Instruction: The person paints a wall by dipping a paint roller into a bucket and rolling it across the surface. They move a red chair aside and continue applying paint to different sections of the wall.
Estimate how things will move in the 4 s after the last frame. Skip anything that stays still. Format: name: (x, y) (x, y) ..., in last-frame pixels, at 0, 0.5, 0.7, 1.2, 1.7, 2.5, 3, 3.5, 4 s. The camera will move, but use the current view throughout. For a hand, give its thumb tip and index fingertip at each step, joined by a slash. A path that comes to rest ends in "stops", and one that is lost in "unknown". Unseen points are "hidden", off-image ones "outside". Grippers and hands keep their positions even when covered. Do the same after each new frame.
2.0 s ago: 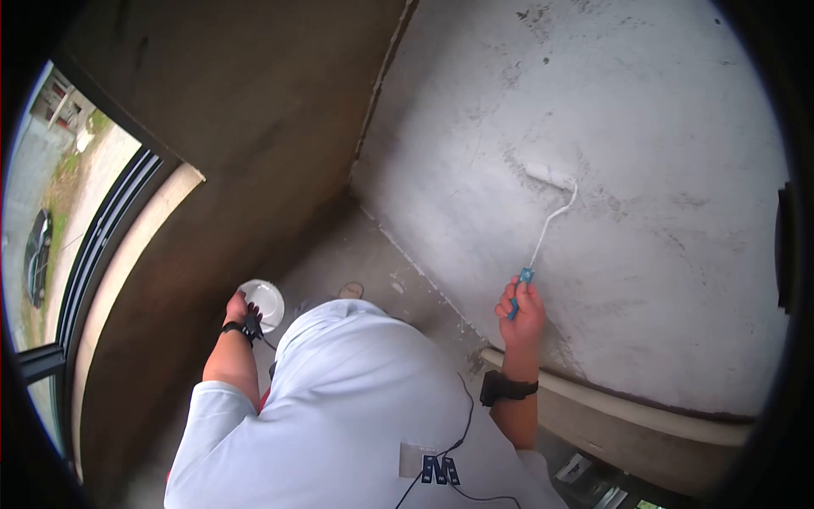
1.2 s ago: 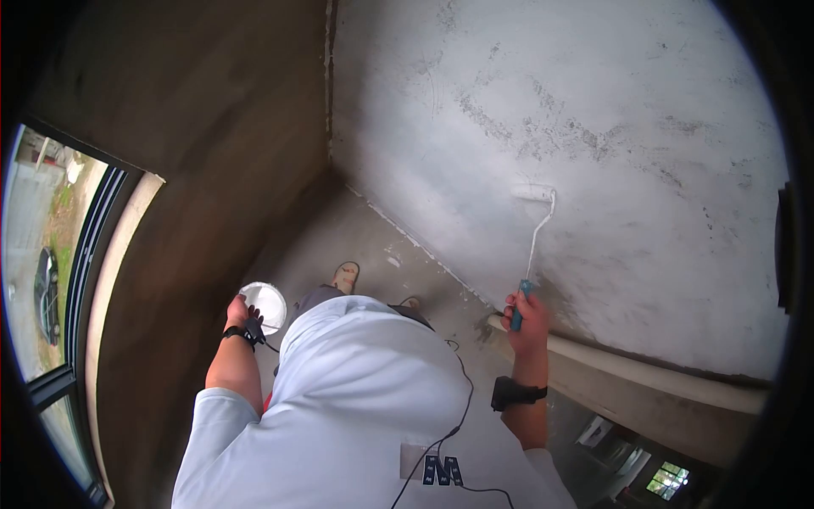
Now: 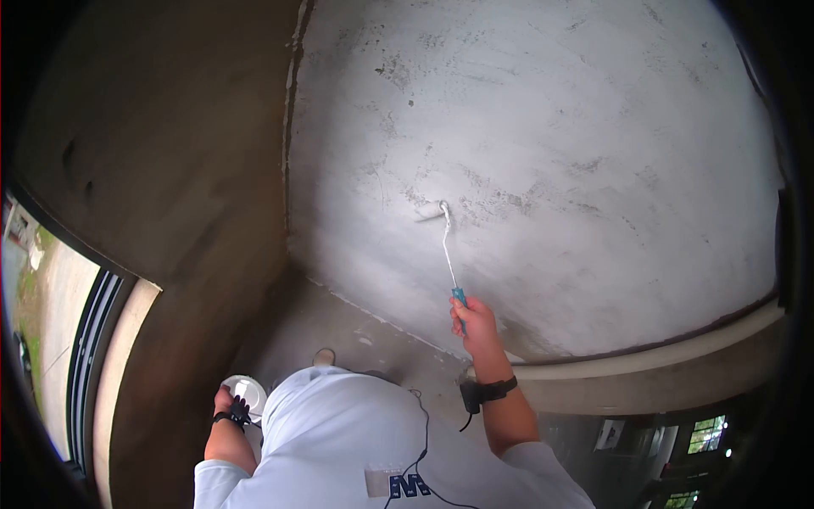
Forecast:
small paint roller with blue handle: (446, 248) (513, 300) (526, 297) (513, 253) (507, 209) (502, 281) (502, 294) (497, 274) (474, 207)
small white paint bucket: (246, 398) (259, 367) (261, 363) (249, 380) (251, 401) (256, 383) (261, 377) (251, 388) (251, 391)
left hand: (229, 387)/(233, 390) (248, 355)/(250, 360) (251, 350)/(253, 354) (243, 367)/(245, 369) (235, 390)/(242, 396) (248, 374)/(248, 377) (253, 367)/(253, 370) (242, 375)/(246, 378) (237, 380)/(242, 383)
right hand: (459, 301)/(454, 304) (513, 351)/(504, 352) (524, 350)/(514, 350) (509, 314)/(497, 312) (494, 273)/(480, 271) (499, 333)/(489, 333) (496, 346)/(486, 345) (491, 329)/(481, 329) (474, 269)/(463, 270)

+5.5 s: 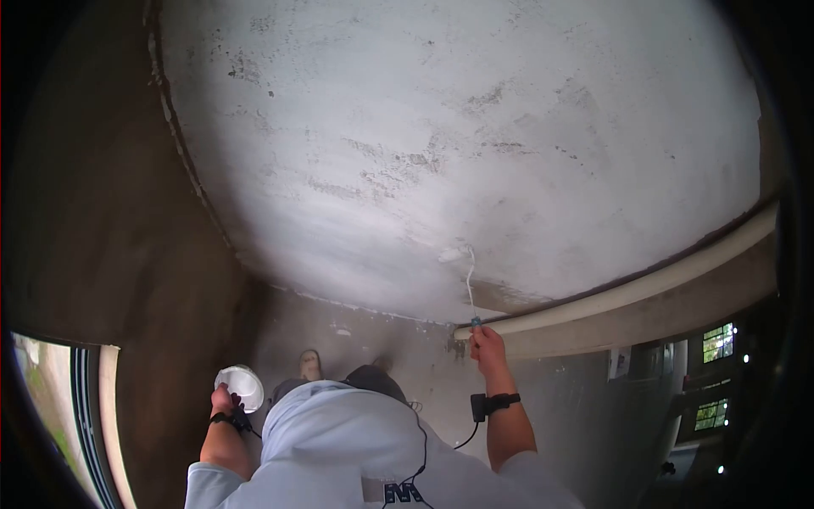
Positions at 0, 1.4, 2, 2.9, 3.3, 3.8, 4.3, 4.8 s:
small paint roller with blue handle: (469, 282) (385, 254) (290, 248) (451, 292) (517, 313) (555, 322) (548, 317) (516, 313)
small white paint bucket: (240, 389) (236, 415) (253, 444) (278, 441) (289, 416) (316, 386) (320, 417) (297, 424)
left hand: (227, 384)/(232, 387) (221, 414)/(227, 414) (236, 443)/(243, 443) (259, 438)/(261, 439) (268, 406)/(269, 409) (292, 383)/(295, 387) (295, 417)/(298, 422) (276, 426)/(279, 429)
right hand: (479, 328)/(473, 332) (397, 306)/(396, 306) (316, 279)/(324, 285) (467, 322)/(475, 328) (519, 341)/(522, 348) (544, 340)/(544, 348) (532, 324)/(532, 331) (507, 344)/(507, 349)

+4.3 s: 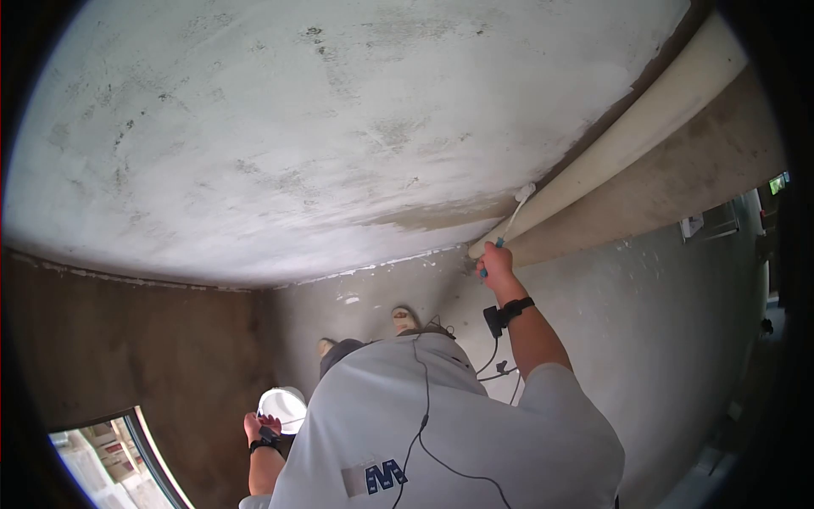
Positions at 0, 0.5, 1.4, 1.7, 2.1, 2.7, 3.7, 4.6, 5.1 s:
small paint roller with blue handle: (510, 223) (443, 241) (293, 263) (364, 253) (478, 236) (523, 224) (304, 266) (360, 258) (470, 241)
small white paint bucket: (282, 410) (269, 419) (286, 446) (301, 447) (303, 419) (291, 408) (264, 435) (270, 428) (281, 398)
left hand: (258, 415)/(261, 418) (252, 424)/(254, 426) (271, 454)/(276, 456) (283, 453)/(288, 455) (286, 432)/(285, 438) (269, 420)/(273, 423) (247, 448)/(253, 451) (248, 436)/(255, 438) (253, 404)/(257, 409)
right hand: (488, 242)/(490, 252) (444, 287)/(446, 294) (320, 287)/(337, 286) (390, 278)/(404, 280) (485, 270)/(494, 280) (511, 252)/(510, 262) (333, 285)/(343, 286) (386, 283)/(399, 284) (478, 278)/(481, 283)

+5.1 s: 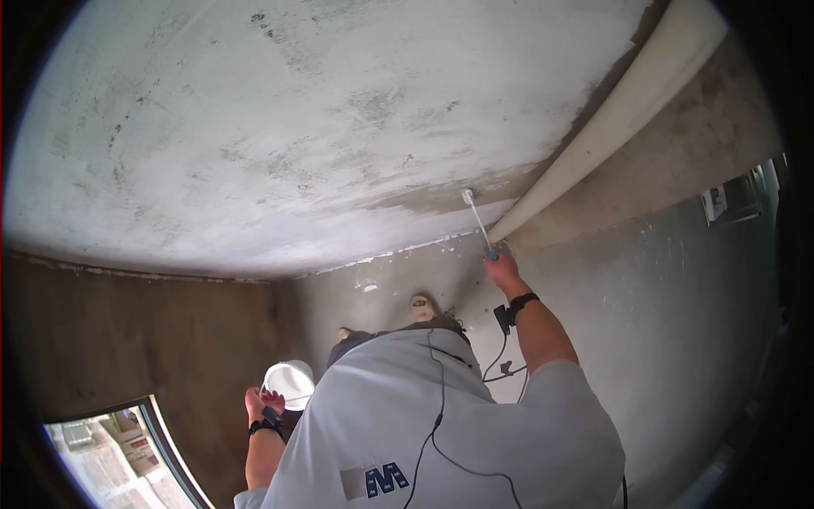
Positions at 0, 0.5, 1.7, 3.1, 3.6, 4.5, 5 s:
small paint roller with blue handle: (480, 221) (522, 209) (403, 241) (519, 212) (408, 246) (445, 228) (505, 216)
small white paint bucket: (289, 384) (287, 378) (275, 416) (290, 400) (272, 389) (297, 416) (304, 404)
left hand: (261, 389)/(264, 394) (260, 381)/(264, 385) (258, 422)/(257, 424) (270, 409)/(275, 413) (247, 394)/(252, 400) (272, 421)/(276, 426) (283, 414)/(288, 419)
right hand: (488, 261)/(492, 266) (508, 241)/(507, 247) (407, 283)/(411, 287) (505, 236)/(505, 242) (434, 276)/(438, 276) (459, 266)/(465, 269) (502, 253)/(504, 258)

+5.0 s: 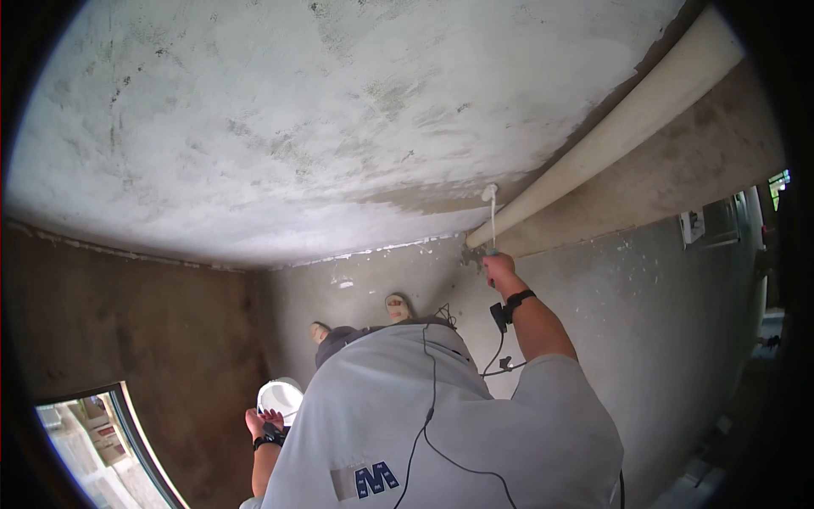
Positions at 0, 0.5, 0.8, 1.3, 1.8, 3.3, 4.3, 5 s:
small paint roller with blue handle: (493, 221) (486, 220) (417, 230) (338, 236) (445, 222) (404, 228) (396, 226) (514, 213)
small white paint bucket: (280, 400) (272, 401) (261, 402) (261, 416) (288, 413) (259, 401) (291, 422) (267, 383)
left hand: (258, 408)/(263, 414) (254, 407)/(255, 413) (241, 408)/(246, 413) (250, 425)/(248, 428) (269, 418)/(271, 421) (240, 415)/(243, 417) (269, 433)/(278, 432) (243, 391)/(247, 391)
right hand: (488, 257)/(489, 262) (473, 253)/(474, 258) (420, 273)/(423, 278) (367, 273)/(375, 276) (451, 268)/(455, 272) (414, 272)/(416, 281) (415, 263)/(426, 268) (496, 240)/(498, 247)

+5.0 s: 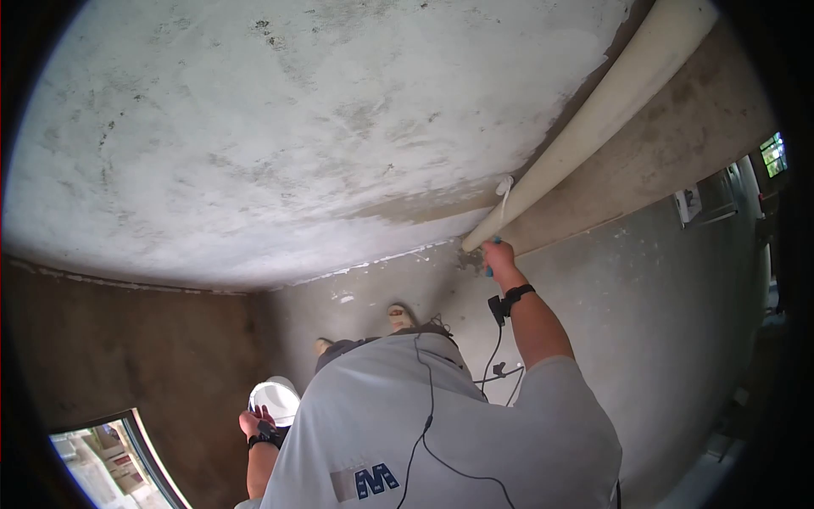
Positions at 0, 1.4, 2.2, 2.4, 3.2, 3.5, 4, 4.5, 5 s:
small paint roller with blue handle: (501, 214) (385, 238) (509, 206) (489, 213) (346, 253) (333, 255) (429, 235) (505, 212) (472, 225)
small white paint bucket: (275, 401) (262, 395) (273, 383) (268, 385) (264, 418) (264, 424) (278, 416) (280, 405) (284, 416)
left hand: (251, 410)/(256, 410) (228, 397)/(233, 391) (242, 389)/(246, 393) (241, 389)/(244, 393) (237, 424)/(246, 427) (238, 432)/(248, 434) (252, 423)/(257, 428) (252, 412)/(258, 419) (259, 421)/(262, 430)
right hand: (486, 243)/(488, 249) (409, 278)/(419, 279) (494, 239)/(494, 246) (481, 252)/(480, 258) (374, 283)/(382, 285) (360, 286)/(370, 287) (437, 276)/(442, 280) (490, 244)/(490, 250) (466, 261)/(467, 268)

